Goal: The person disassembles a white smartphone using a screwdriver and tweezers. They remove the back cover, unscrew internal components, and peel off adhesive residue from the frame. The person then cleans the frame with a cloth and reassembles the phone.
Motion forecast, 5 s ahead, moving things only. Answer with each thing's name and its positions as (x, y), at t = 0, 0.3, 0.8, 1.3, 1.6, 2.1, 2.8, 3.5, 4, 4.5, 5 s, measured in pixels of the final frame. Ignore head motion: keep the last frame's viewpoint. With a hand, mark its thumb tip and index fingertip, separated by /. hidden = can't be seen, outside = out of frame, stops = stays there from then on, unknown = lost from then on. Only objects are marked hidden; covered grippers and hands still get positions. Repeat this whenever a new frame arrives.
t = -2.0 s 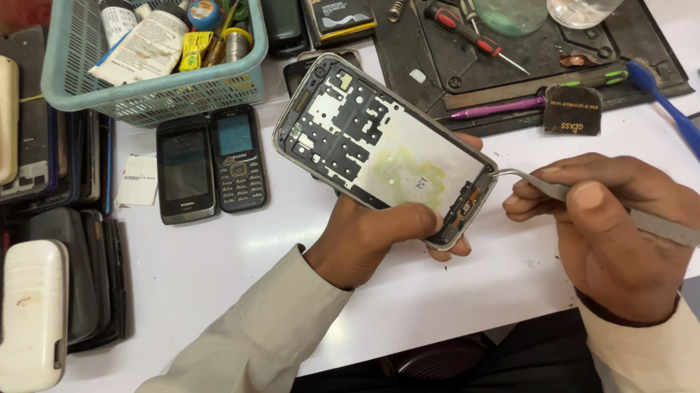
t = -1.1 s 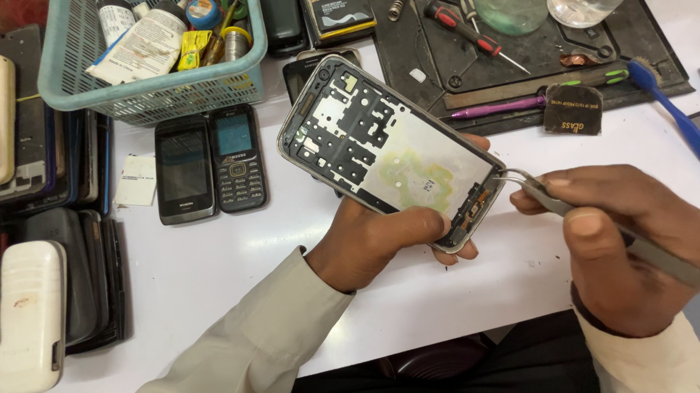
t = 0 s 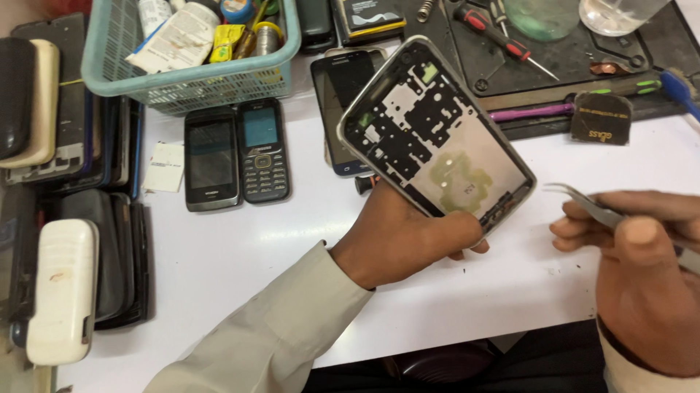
white smartphone body: (437, 140) (451, 128) (462, 135) (463, 137) (470, 133) (467, 154) (488, 187) (503, 192) (497, 188) (497, 189) (470, 208)
curved metal tweezers: (623, 225) (631, 252) (640, 261) (622, 251) (626, 249) (635, 250) (636, 254) (639, 257) (635, 255) (635, 251) (583, 234)
left hand: (479, 227)/(485, 171) (475, 223)/(483, 182) (474, 227)/(486, 187) (470, 230)/(482, 208) (439, 215)/(475, 144) (507, 189)/(451, 117) (459, 169)/(465, 170) (466, 182)/(475, 177) (466, 181)/(473, 173) (466, 180)/(471, 176) (454, 186)/(465, 181)
right hand: (634, 216)/(609, 189) (615, 228)/(594, 223) (617, 232)/(597, 232) (610, 232)/(591, 222) (604, 222)/(586, 219) (612, 219)/(589, 219) (619, 229)/(596, 229) (619, 232)/(597, 230) (617, 231)/(595, 231) (619, 232)/(601, 219) (549, 217)/(565, 196)

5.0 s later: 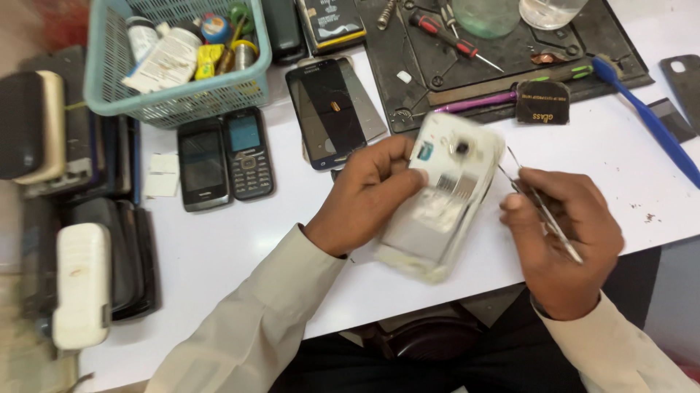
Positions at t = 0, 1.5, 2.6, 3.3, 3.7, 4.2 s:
white smartphone body: (441, 196) (397, 239) (404, 242) (410, 243) stops
curved metal tweezers: (544, 212) (510, 158) hidden hidden hidden hidden
left hand: (424, 177)/(435, 172) (395, 286)/(355, 231) (388, 288)/(361, 246) (391, 289)/(365, 239) stops
right hand: (512, 198)/(526, 178) (503, 161)/(498, 142) (464, 158)/(469, 161) (463, 196)/(462, 184) (464, 190)/(464, 183) (468, 188)/(465, 182)

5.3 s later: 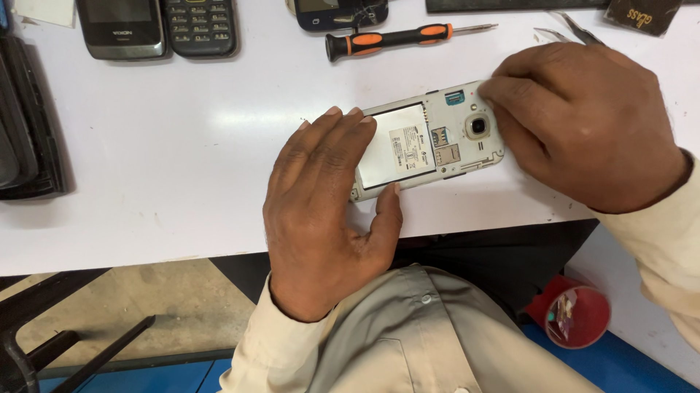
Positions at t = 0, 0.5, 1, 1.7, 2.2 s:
white smartphone body: (421, 140) (421, 140) (419, 136) (408, 133) (410, 133)
purple screwdriver: outside outside outside outside (659, 10)
left hand: (385, 187)/(367, 121) (385, 189)/(367, 124) (382, 188)/(363, 125) (372, 182)/(349, 125) (370, 182)/(347, 125)
right hand: (496, 107)/(493, 87) (506, 110)/(504, 95) (570, 35)/(578, 19) outside outside

